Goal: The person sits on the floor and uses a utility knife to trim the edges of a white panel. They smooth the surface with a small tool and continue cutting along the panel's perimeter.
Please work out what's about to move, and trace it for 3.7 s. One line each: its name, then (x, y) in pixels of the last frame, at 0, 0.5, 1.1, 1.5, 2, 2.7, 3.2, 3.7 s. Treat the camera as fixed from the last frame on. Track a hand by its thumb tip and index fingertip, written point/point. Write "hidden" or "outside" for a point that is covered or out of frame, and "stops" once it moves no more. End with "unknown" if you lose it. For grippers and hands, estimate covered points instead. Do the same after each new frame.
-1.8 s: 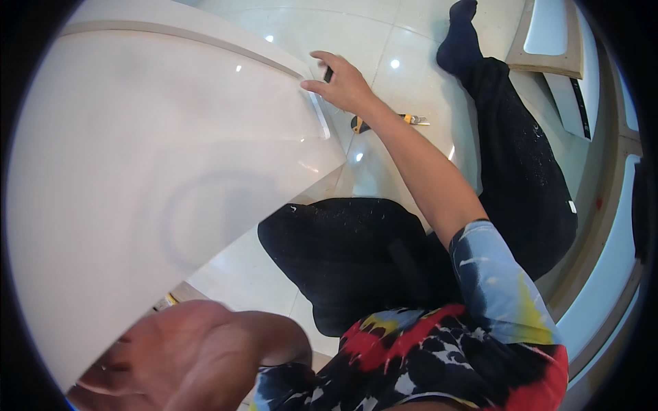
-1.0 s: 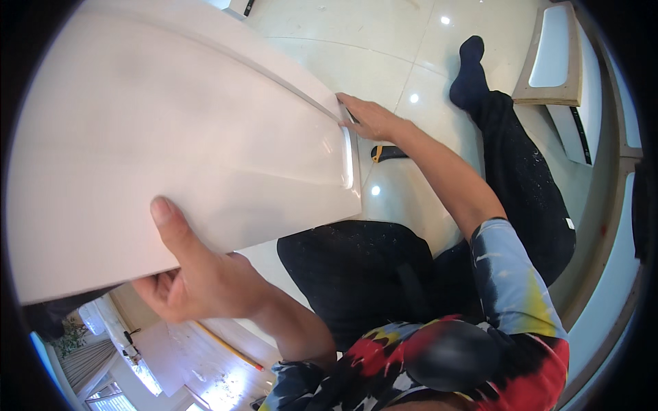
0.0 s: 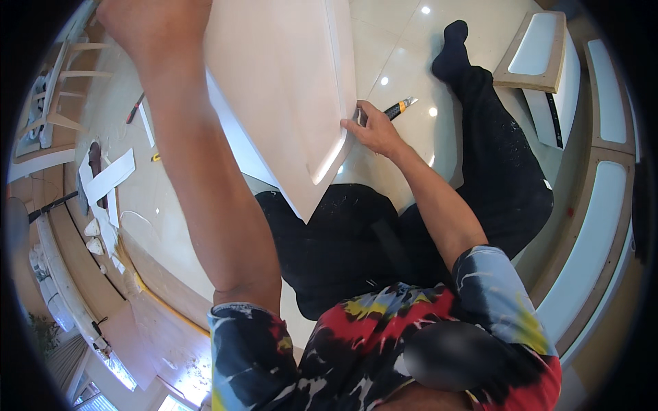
white panel with recessed groove: (283, 72) (295, 55) (305, 90) (312, 118) (323, 124) (318, 120) (323, 117) (329, 133)
dark sanding pad: (362, 117) (357, 159) (367, 152) (393, 138) (358, 190) (406, 180) (398, 176) (376, 182)
black and yellow utility knife: (395, 110) (395, 110) (394, 113) (430, 122) stops
left hand: outside outside outside outside outside (330, 202)/(326, 197) (331, 187)/(329, 188) (285, 107)/(271, 86)
right hand: (342, 127)/(353, 112) (339, 167)/(351, 154) (367, 158)/(361, 133) (380, 140)/(384, 130) (339, 192)/(347, 196) (397, 167)/(400, 162) (391, 159)/(387, 162) (365, 163)/(367, 170)

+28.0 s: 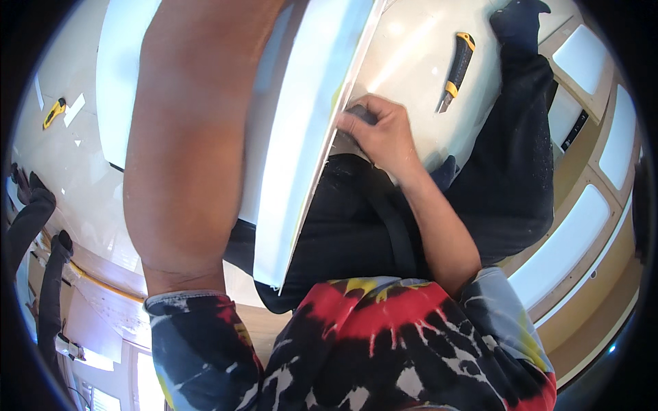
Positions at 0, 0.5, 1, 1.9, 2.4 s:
white panel with recessed groove: hidden hidden hidden outside (302, 1)
dark sanding pad: (356, 121) (353, 130) (354, 108) (411, 95) (409, 97)
right hand: (340, 113)/(348, 115) (335, 119)/(346, 122) (327, 114)/(334, 112) (420, 77)/(419, 73) (415, 80)/(410, 75)

